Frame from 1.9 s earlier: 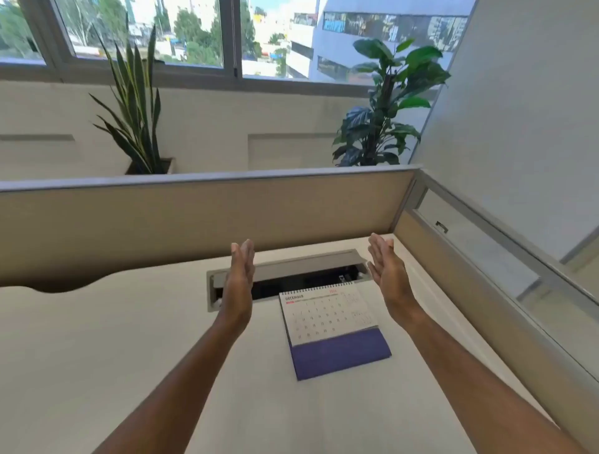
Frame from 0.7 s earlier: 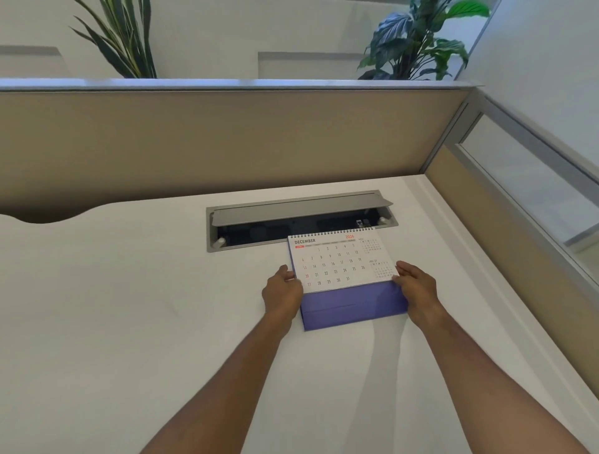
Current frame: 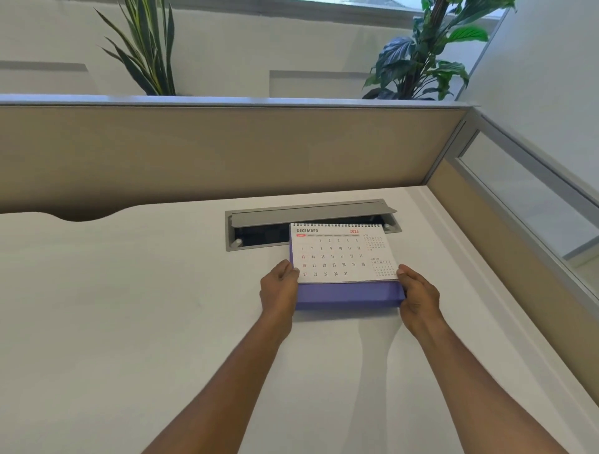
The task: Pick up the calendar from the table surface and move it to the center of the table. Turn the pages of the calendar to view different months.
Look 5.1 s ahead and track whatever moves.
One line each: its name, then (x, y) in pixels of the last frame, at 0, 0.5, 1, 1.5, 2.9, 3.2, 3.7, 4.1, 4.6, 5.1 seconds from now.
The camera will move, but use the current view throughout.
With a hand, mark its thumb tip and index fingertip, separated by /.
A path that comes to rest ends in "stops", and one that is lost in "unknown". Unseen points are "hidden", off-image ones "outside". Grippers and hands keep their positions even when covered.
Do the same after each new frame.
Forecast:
spiral desk calendar with purple base: (344, 266) (278, 273) (103, 315) outside (33, 390) (22, 397) outside outside outside (32, 386)
left hand: (292, 272)/(299, 272) (216, 288)/(217, 272) (30, 352)/(33, 325) outside outside outside outside outside outside outside
right hand: (393, 274)/(397, 268) (344, 260)/(329, 260) (222, 259)/(193, 277) (130, 292)/(102, 317) (147, 344)/(124, 358) (146, 337)/(130, 353) (73, 313)/(84, 332) (65, 309)/(121, 307) (85, 319)/(74, 335) (152, 389)/(137, 360)

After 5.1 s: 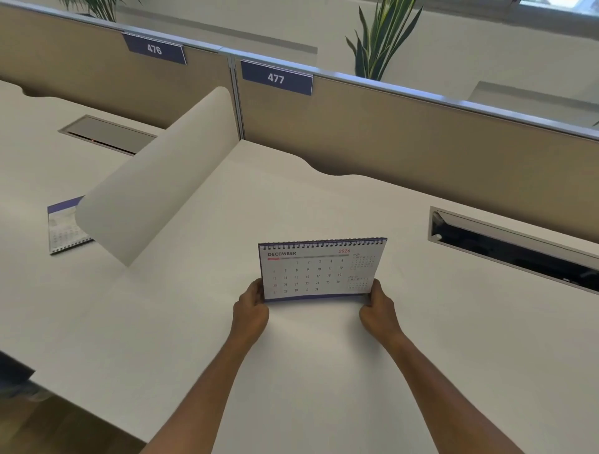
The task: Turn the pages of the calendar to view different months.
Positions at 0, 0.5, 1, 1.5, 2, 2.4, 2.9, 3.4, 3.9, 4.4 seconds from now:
spiral desk calendar with purple base: (320, 270) (320, 270) (319, 269) (320, 270) (321, 271) (321, 271) (320, 272) (323, 281) (322, 276) (320, 273)
left hand: (260, 311)/(271, 281) (257, 302)/(261, 283) (261, 304)/(264, 293) (268, 299)/(261, 295) (270, 303)/(265, 300) (278, 301)/(266, 303) (270, 300)/(267, 292) (259, 287)/(264, 287) (260, 252)/(262, 242) (260, 239)/(259, 237)
right hand: (372, 313)/(361, 288) (378, 310)/(369, 284) (371, 296)/(371, 287) (368, 300)/(375, 296) (380, 304)/(379, 298) (372, 299)/(377, 295) (372, 300)/(375, 295) (389, 286)/(382, 281) (401, 250)/(397, 242) (389, 234)/(384, 233)

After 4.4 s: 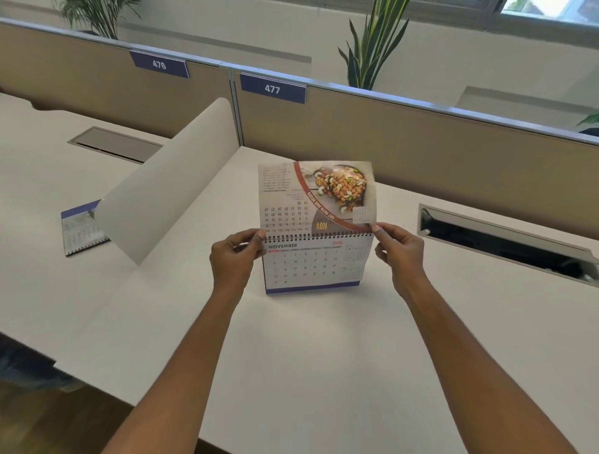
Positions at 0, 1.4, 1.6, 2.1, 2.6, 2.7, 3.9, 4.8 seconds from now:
left hand: (261, 233)/(261, 231) (269, 294)/(266, 288) (276, 292)/(270, 296) (278, 299)/(269, 297) (263, 294)/(263, 287) (263, 296)/(263, 287) (262, 298)/(263, 293) (258, 272)/(256, 258)
right hand: (376, 226)/(372, 226) (360, 288)/(362, 281) (360, 288)/(363, 283) (366, 289)/(367, 286) (370, 290)/(369, 283) (370, 289)/(369, 282) (374, 293)/(374, 285) (390, 258)/(388, 248)

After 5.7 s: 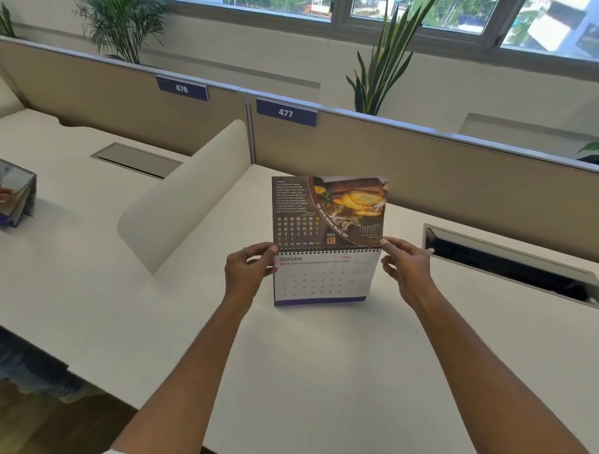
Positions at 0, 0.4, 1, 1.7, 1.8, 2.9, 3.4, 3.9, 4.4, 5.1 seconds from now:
left hand: (274, 249)/(274, 247) (274, 247)/(274, 252) (271, 296)/(272, 289) (285, 305)/(277, 306) (286, 307)/(277, 307) (283, 307)/(276, 303) (278, 310)/(274, 300) (276, 287)/(275, 283) (278, 266)/(273, 258) (276, 244)/(275, 242)
right hand: (381, 241)/(380, 241) (381, 244)/(379, 245) (371, 298)/(371, 294) (367, 304)/(371, 298) (368, 304)/(373, 299) (374, 307)/(378, 302) (379, 302)/(378, 297) (392, 283)/(385, 281) (396, 264)/(390, 259) (384, 244)/(381, 241)

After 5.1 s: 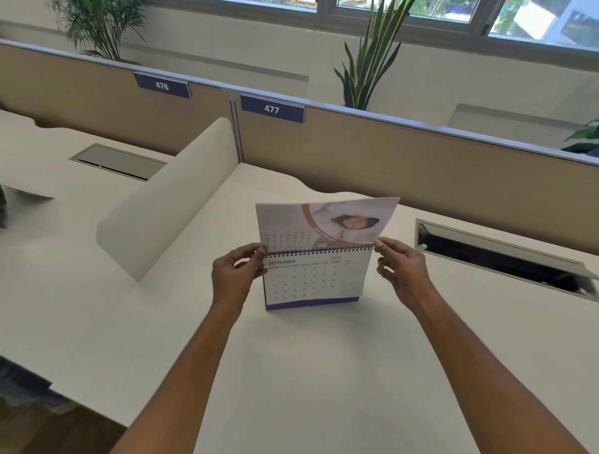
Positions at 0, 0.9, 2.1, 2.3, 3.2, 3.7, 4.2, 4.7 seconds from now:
left hand: (263, 249)/(263, 247) (264, 248)/(265, 256) (270, 306)/(266, 302) (276, 308)/(267, 308) (279, 317)/(272, 314) (275, 322)/(271, 315) (268, 315)/(264, 308) (260, 300)/(262, 290)
right hand: (375, 245)/(373, 242) (373, 242)/(367, 249) (358, 303)/(361, 297) (359, 302)/(362, 298) (362, 308)/(364, 304) (367, 304)/(369, 302) (372, 303)/(373, 299) (383, 287)/(371, 283)

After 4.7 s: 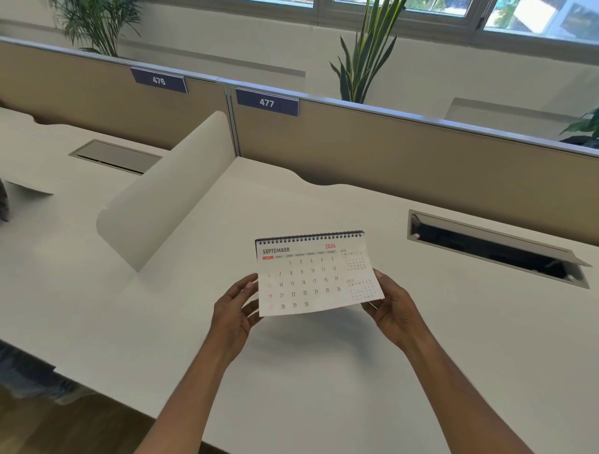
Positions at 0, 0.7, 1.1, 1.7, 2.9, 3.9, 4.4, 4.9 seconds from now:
left hand: (255, 285)/(257, 275) (260, 250)/(256, 239) (258, 239)/(257, 237) (258, 235)/(258, 237) (244, 242)/(254, 254) (270, 290)/(260, 287) (268, 296)/(259, 293) (266, 298)/(262, 295)
right hand: (372, 271)/(362, 268) (369, 237)/(364, 228) (365, 227)/(361, 227) (364, 226)/(358, 229) (371, 233)/(358, 244) (353, 285)/(355, 284) stops

